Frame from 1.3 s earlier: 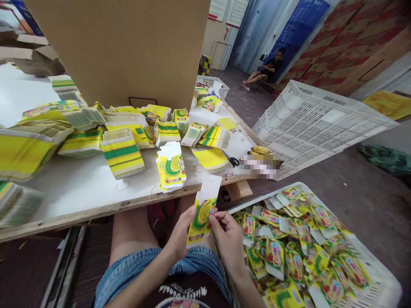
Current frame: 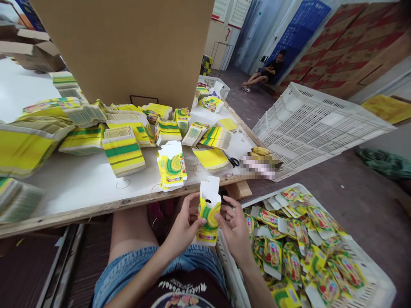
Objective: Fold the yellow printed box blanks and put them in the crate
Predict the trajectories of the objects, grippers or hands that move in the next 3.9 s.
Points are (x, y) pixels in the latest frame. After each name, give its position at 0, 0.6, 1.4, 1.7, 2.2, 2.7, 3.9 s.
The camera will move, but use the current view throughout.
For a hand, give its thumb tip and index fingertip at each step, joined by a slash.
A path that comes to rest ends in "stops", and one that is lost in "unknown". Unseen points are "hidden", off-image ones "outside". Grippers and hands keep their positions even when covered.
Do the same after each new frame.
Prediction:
yellow printed box blank: (208, 218) (214, 237) (211, 234) (212, 231) (216, 235) hidden hidden
yellow printed box blank: (172, 167) (172, 167) (172, 167) (172, 167) (172, 167) (172, 165) (205, 211)
left hand: (208, 219)/(201, 195) (215, 236)/(207, 219) (213, 229)/(213, 208) (215, 228)/(214, 208) (216, 231)/(215, 212) (170, 186)/(174, 179) (201, 210)/(194, 194)
right hand: (217, 213)/(221, 198) (222, 213)/(217, 213) (213, 222)/(213, 209) (216, 222)/(218, 208) (220, 217)/(215, 209) (209, 221)/(207, 215) (209, 215)/(210, 214)

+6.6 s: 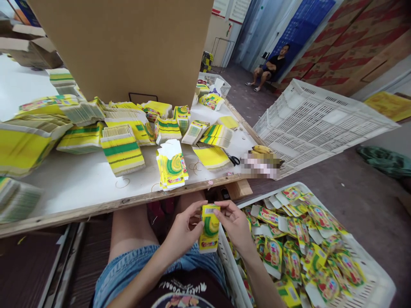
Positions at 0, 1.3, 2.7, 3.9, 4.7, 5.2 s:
yellow printed box blank: (173, 166) (173, 166) (171, 166) (201, 212) (211, 235) (210, 228)
left hand: (206, 223)/(208, 202) (204, 216)/(204, 199) (175, 187)/(174, 169) (200, 214)/(208, 201) (210, 229)/(207, 215) (209, 225)/(214, 208)
right hand: (214, 211)/(215, 206) (214, 209)/(211, 203) (239, 220)/(238, 214) (206, 215)/(203, 206) (220, 214)/(216, 215) (218, 216)/(215, 205)

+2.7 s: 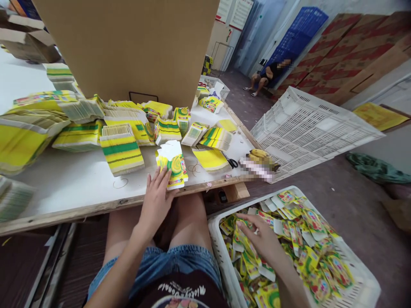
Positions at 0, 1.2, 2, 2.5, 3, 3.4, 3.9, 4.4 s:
yellow printed box blank: (171, 167) (201, 214) (211, 237) (209, 230) (208, 231) (232, 215) hidden hidden
yellow printed box blank: hidden (173, 166) (173, 166) (173, 166) (173, 166) (173, 166) (171, 166) (210, 204)
left hand: (175, 188)/(174, 170) (201, 215)/(209, 203) (211, 231)/(208, 217) (209, 226)/(213, 209) (209, 224)/(208, 205) (198, 211)/(203, 195) (175, 188)/(179, 182) (199, 215)/(198, 194)
right hand: (238, 222)/(236, 216) (206, 217)/(203, 208) (220, 215)/(216, 217) (218, 217)/(214, 207) (213, 217)/(210, 206) (229, 215)/(226, 212) (203, 210)/(200, 209) (217, 206)/(221, 200)

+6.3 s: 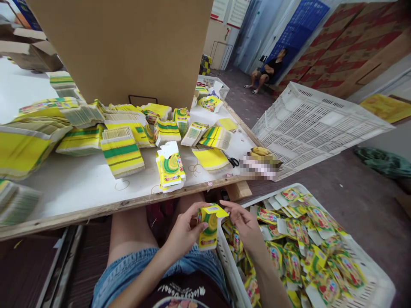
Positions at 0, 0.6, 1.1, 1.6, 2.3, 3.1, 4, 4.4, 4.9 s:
yellow printed box blank: (171, 167) (171, 167) (171, 167) (169, 167) (212, 200) (204, 211) (210, 224) (213, 236) (210, 229)
left hand: (210, 224)/(211, 208) (212, 227)/(210, 205) (213, 228)/(212, 208) (171, 185)/(172, 174) (197, 218)/(198, 197) (201, 208)/(199, 198) (210, 227)/(210, 210) (215, 237)/(208, 221) (211, 226)/(209, 208)
right hand: (226, 209)/(219, 204) (212, 219)/(213, 208) (218, 213)/(212, 207) (234, 209)/(230, 210) (216, 206)/(215, 199) (208, 214)/(208, 220) (220, 215)/(219, 204) (220, 219)/(217, 214) (231, 207)/(226, 201)

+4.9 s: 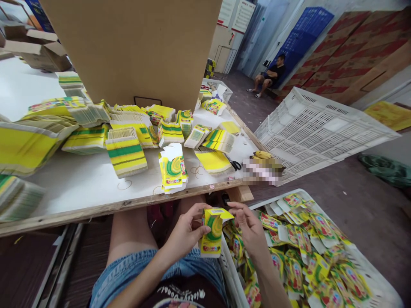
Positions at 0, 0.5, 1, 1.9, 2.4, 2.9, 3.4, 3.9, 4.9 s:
yellow printed box blank: (212, 232) (210, 233) (252, 224) hidden hidden hidden hidden hidden hidden
yellow printed box blank: (173, 169) (173, 169) (173, 169) (215, 199) (203, 219) (208, 213) (212, 234) (214, 234) (215, 227)
left hand: (213, 229)/(212, 211) (212, 228)/(209, 208) (188, 199)/(188, 181) (201, 224)/(206, 209) (202, 213)/(209, 203) (208, 217)/(198, 194) (213, 238)/(207, 215) (216, 236)/(211, 202) (217, 232)/(214, 208)
right hand: (233, 210)/(228, 204) (213, 221)/(214, 209) (241, 217)/(243, 217) (220, 207)/(218, 202) (211, 217)/(209, 211) (214, 214)/(218, 207) (221, 217)/(218, 217) (223, 214)/(218, 207) (220, 215)/(218, 205)

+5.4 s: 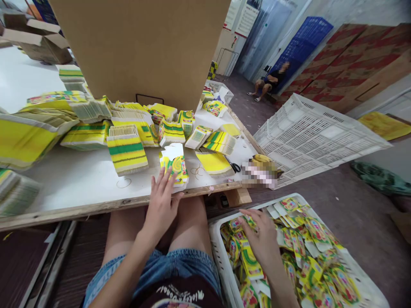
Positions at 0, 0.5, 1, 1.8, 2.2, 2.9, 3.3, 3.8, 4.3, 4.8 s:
yellow printed box blank: (249, 223) (259, 250) (259, 250) (259, 250) (259, 250) hidden hidden hidden hidden hidden
yellow printed box blank: (174, 169) (174, 169) (209, 214) (208, 214) (214, 224) (212, 228) (212, 232) (212, 233) (213, 237) (264, 244)
left hand: (180, 192)/(180, 175) (163, 190)/(171, 180) (203, 214)/(208, 195) (208, 211)/(208, 208) (213, 225)/(209, 202) (212, 228)/(215, 210) (214, 231)/(214, 206) (214, 231)/(213, 207) (212, 221)/(219, 218) (172, 186)/(177, 179)
right hand: (239, 216)/(239, 211) (208, 215)/(199, 214) (215, 218)/(219, 211) (213, 218)/(212, 222) (222, 218)/(221, 204) (228, 219)/(219, 212) (214, 223)/(216, 209) (217, 218)/(215, 204) (222, 221)/(217, 218) (220, 219)/(217, 217)

